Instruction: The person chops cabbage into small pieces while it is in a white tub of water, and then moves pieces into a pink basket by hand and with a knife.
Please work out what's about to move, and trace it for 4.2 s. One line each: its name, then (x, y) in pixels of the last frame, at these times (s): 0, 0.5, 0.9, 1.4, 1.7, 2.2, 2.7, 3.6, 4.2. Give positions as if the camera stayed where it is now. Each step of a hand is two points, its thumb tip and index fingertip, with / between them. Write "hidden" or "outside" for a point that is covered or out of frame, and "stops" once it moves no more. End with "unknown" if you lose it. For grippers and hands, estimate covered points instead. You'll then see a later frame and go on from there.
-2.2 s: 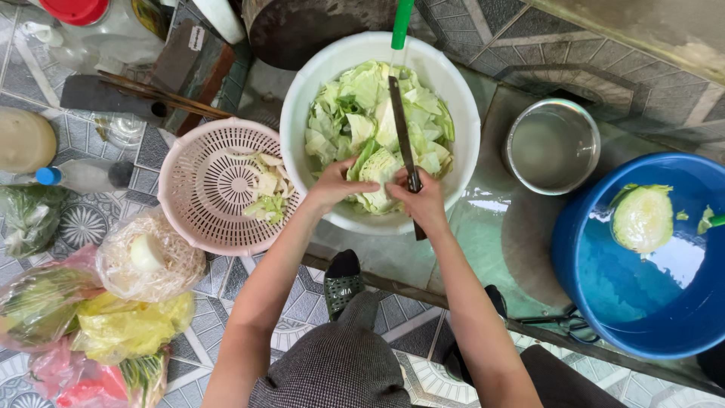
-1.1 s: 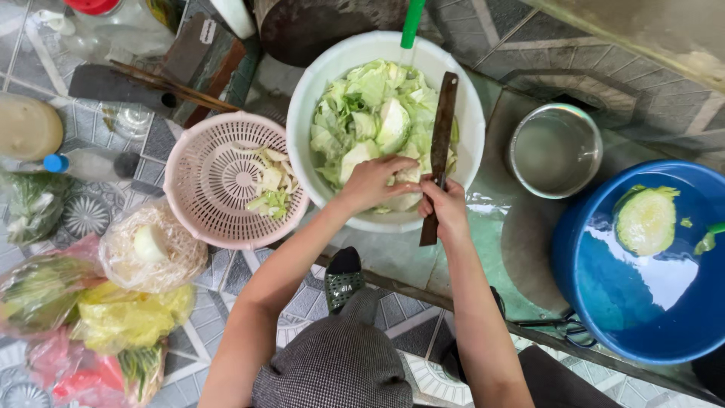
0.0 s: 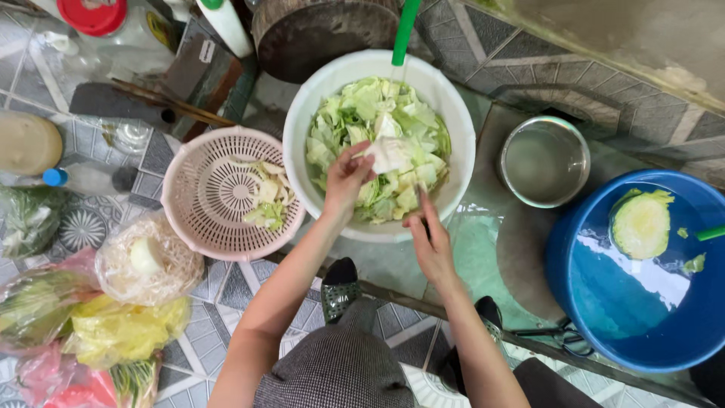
long dark kitchen knife: (420, 195) (398, 181) (376, 186) (289, 210) (261, 216) (237, 209) (289, 191) (418, 191) (441, 153)
round cabbage chunk: (362, 188) (362, 188) (362, 188) (362, 188) (362, 188) (362, 188) (362, 188) (357, 181) (344, 193)
whitish cabbage leaf: (387, 155) (377, 150) (327, 151) (264, 172) (233, 186) (237, 205) (223, 208) hidden hidden
left hand: (371, 159)/(369, 145) (365, 153)/(366, 138) (323, 158)/(312, 137) (254, 183)/(251, 168) (224, 197)/(219, 184) (227, 210)/(225, 199) (211, 209)/(220, 190) (360, 162)/(362, 157) (392, 153)/(378, 127)
right hand: (413, 218)/(422, 188) (406, 219)/(407, 194) (385, 207)/(380, 188) (317, 235)/(307, 212) (288, 235)/(275, 214) (259, 222)/(250, 204) (302, 197)/(299, 201) (423, 199)/(411, 194) (419, 173)/(427, 161)

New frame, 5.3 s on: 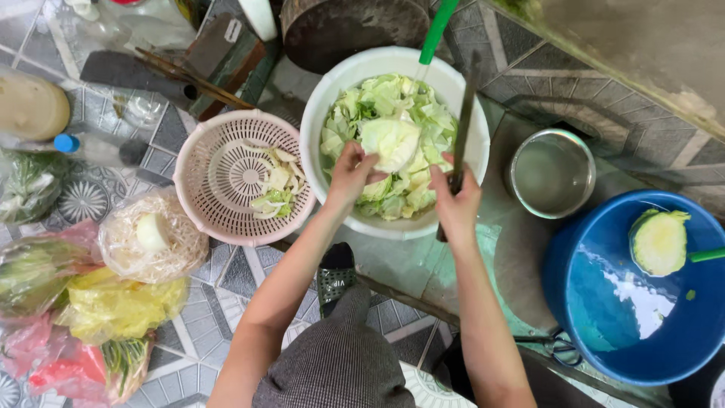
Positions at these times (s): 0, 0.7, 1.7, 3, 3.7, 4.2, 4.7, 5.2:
long dark kitchen knife: (461, 142) (418, 142) (478, 157) (428, 173) (415, 184) (404, 186) (413, 194) (408, 179)
pale yellow-green cabbage leaf: (390, 144) (400, 157) (387, 157) (385, 154) (389, 155) (381, 166) hidden hidden
left hand: (376, 158)/(367, 159) (387, 172)/(384, 161) (374, 167)/(368, 152) (383, 163)/(384, 143) (376, 168)/(376, 157) (372, 172)/(373, 164) (332, 177)/(337, 165) (390, 190)/(373, 184)
right hand: (433, 169)/(443, 155) (394, 191)/(408, 170) (457, 174)/(460, 171) (425, 191)/(420, 178) (422, 204)/(414, 194) (405, 208)/(407, 189) (419, 202)/(406, 199) (388, 202)/(394, 195)

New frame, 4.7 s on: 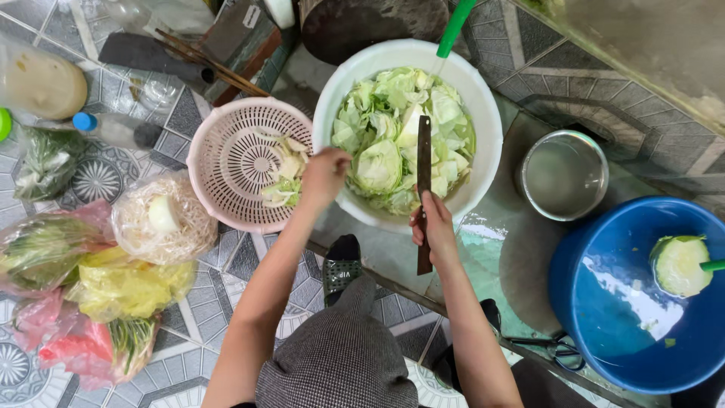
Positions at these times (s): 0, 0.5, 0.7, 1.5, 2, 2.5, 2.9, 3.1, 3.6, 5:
long dark kitchen knife: (424, 187) (419, 173) (419, 174) (420, 166) (474, 176) (453, 166) (412, 185) (425, 177) (407, 193) (369, 197)
round cabbage chunk: (377, 168) (404, 173) (408, 171) (418, 171) hidden hidden hidden hidden hidden hidden
broad pale ribbed cabbage leaf: hidden hidden hidden hidden (437, 168) (419, 147) (391, 129) (400, 151) (386, 131) (336, 135)
left hand: (343, 168)/(348, 156) (400, 184)/(383, 176) (399, 187)/(388, 172) (394, 189)/(400, 163) (417, 190)/(410, 155) (397, 163)/(387, 149) (378, 141)/(368, 133) (386, 158)/(381, 146) (376, 139)/(371, 128) (332, 144)/(321, 128)
right hand: (430, 195)/(417, 192) (398, 195)/(404, 189) (398, 195)/(404, 188) (410, 197)/(413, 191) (459, 181)/(459, 180) (423, 177)/(428, 182) (418, 210)/(423, 188) (426, 192)/(431, 172) (413, 213)/(420, 185) (378, 216)/(380, 189)

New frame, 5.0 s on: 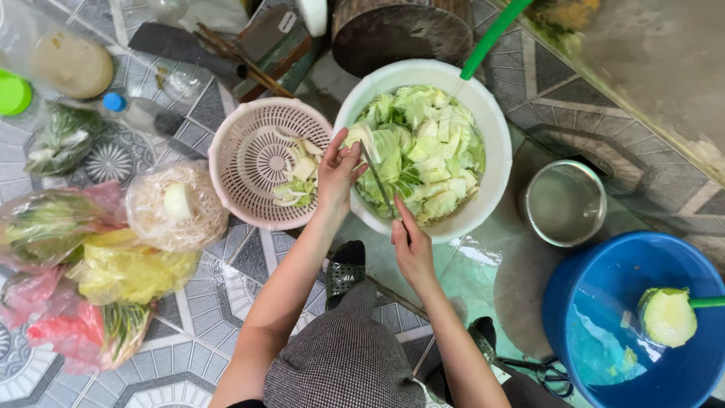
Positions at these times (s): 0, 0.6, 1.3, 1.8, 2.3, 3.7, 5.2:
long dark kitchen knife: (387, 204) (314, 183) (303, 210) (288, 205) (325, 227) (466, 185) (408, 207)
broad pale ribbed cabbage leaf: (361, 141) (300, 161) (285, 169) hidden hidden hidden hidden
cupped light green cabbage leaf: (386, 155) (386, 155) (386, 155) (388, 162) (381, 137) hidden hidden
green white-veined cabbage leaf: (393, 189) (393, 189) (393, 189) (393, 189) (393, 189) (393, 189) (394, 123)
left hand: (356, 149)/(347, 132) (299, 172)/(285, 149) (262, 166)/(278, 147) (379, 144)/(408, 130) (371, 126)/(367, 121) (395, 158)/(389, 150) (380, 131)/(380, 133)
right hand: (395, 223)/(399, 197) (322, 201)/(316, 172) (304, 198)/(302, 209) (313, 237)/(311, 231) (313, 228)/(317, 214) (475, 183)/(473, 175) (411, 234)/(418, 208)

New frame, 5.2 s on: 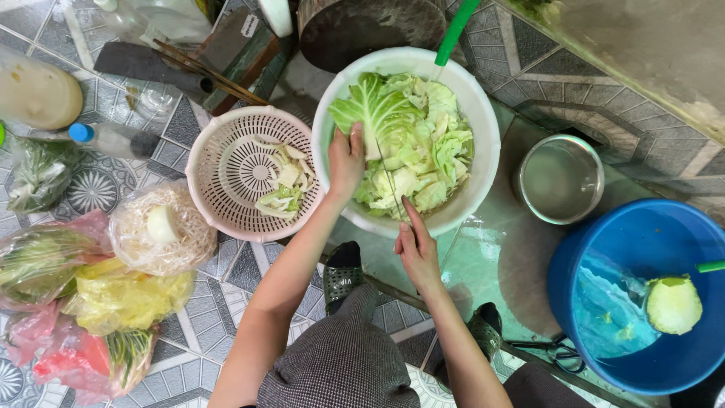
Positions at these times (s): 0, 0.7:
long dark kitchen knife: (395, 198) (409, 171)
green white-veined cabbage leaf: (372, 114) (377, 149)
left hand: (358, 124)/(358, 126) (378, 168)/(371, 145)
right hand: (401, 225)/(405, 198) (424, 181)/(402, 187)

